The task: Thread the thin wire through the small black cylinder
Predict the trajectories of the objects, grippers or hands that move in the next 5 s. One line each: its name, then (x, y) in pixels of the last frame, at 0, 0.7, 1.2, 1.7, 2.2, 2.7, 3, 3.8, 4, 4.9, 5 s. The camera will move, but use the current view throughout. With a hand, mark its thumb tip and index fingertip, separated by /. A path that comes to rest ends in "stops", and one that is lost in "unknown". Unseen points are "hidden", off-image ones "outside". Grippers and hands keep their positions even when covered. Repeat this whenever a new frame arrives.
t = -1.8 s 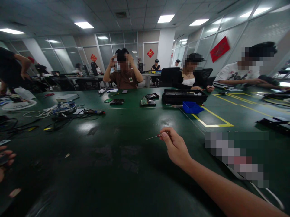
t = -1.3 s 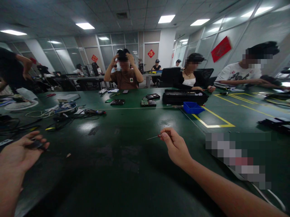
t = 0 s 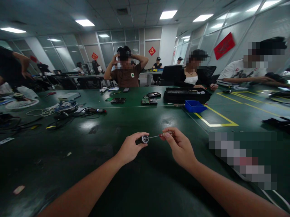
right hand: (165, 133)/(162, 132) (164, 134)/(161, 134) (165, 133)/(160, 135) (168, 126)/(165, 131) (166, 130)/(163, 131) (162, 131)/(162, 134) (164, 134)/(161, 135) (167, 127)/(164, 129) (168, 125)/(166, 130) (165, 133)/(162, 133) (165, 132)/(163, 133)

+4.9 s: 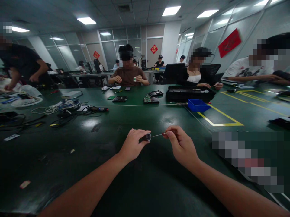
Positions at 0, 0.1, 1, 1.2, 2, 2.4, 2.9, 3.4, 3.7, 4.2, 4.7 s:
right hand: (167, 132)/(165, 132) (168, 131)/(165, 131) (167, 132)/(164, 136) (168, 132)/(163, 128) (171, 124)/(168, 128) (169, 127)/(167, 129) (168, 129)/(164, 133) (173, 123)/(170, 128) (171, 125)/(168, 128) (173, 127)/(169, 128) (170, 127)/(168, 130)

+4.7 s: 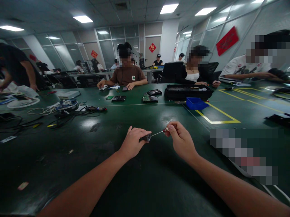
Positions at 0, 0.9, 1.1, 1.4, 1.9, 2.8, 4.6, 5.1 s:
thin red-handled screwdriver: (163, 131) (165, 129) (165, 129) (168, 128) (168, 128) (165, 130) (164, 132) (163, 137)
small black cylinder with silver rim: (146, 138) (141, 130) (139, 128) (150, 136) (151, 136) (61, 126) hidden hidden
small black cylinder with silver rim: hidden hidden hidden hidden hidden hidden (62, 126) (125, 128)
left hand: (146, 140)/(152, 133) (145, 133)/(145, 126) (143, 130)/(143, 124) (155, 138)/(156, 135) (153, 140)/(152, 139) (62, 123)/(65, 122) (65, 125)/(64, 118) (127, 126)/(129, 117)
right hand: (168, 125)/(166, 129) (172, 125)/(168, 127) (173, 125)/(170, 126) (176, 126)/(172, 126) (177, 125)/(172, 125) (172, 126)/(169, 127) (170, 128)/(166, 129) (165, 131)/(163, 133)

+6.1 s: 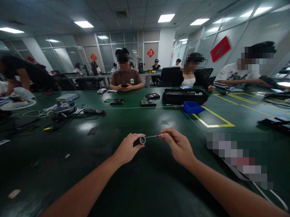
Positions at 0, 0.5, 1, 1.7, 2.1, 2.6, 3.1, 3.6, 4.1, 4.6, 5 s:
right hand: (164, 134)/(160, 133) (161, 136)/(158, 136) (161, 134)/(159, 136) (162, 131)/(160, 135) (161, 133)/(160, 138) (163, 134)/(161, 131) (165, 127)/(163, 132) (164, 131)/(161, 133) (164, 131)/(161, 132) stops

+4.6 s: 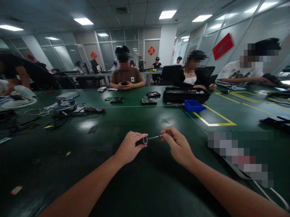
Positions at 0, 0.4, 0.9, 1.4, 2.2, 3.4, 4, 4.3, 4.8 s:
small black cylinder with silver rim: (143, 140) (143, 140) (142, 139) (143, 140) (143, 140) (142, 140) (142, 139) (137, 131) hidden
left hand: (145, 144)/(148, 135) (145, 145)/(148, 135) (145, 144)/(147, 134) (144, 143)/(148, 134) (145, 145)/(148, 135) (145, 143)/(148, 134) (144, 143)/(146, 134) (141, 134)/(141, 127) (150, 145)/(151, 141)
right hand: (163, 132)/(160, 133) (165, 131)/(162, 131) (163, 131)/(161, 129) (166, 125)/(164, 129) (163, 131)/(161, 133) (165, 127)/(163, 130) (163, 131)/(161, 132) (166, 129)/(163, 130) (167, 129)/(164, 130)

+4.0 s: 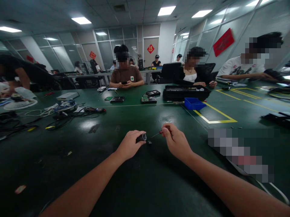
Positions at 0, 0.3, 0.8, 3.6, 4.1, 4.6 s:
small black cylinder with silver rim: (142, 137) (137, 130) hidden hidden hidden hidden
left hand: (144, 141)/(147, 133) (141, 133)/(141, 126) (150, 144)/(151, 139) unknown

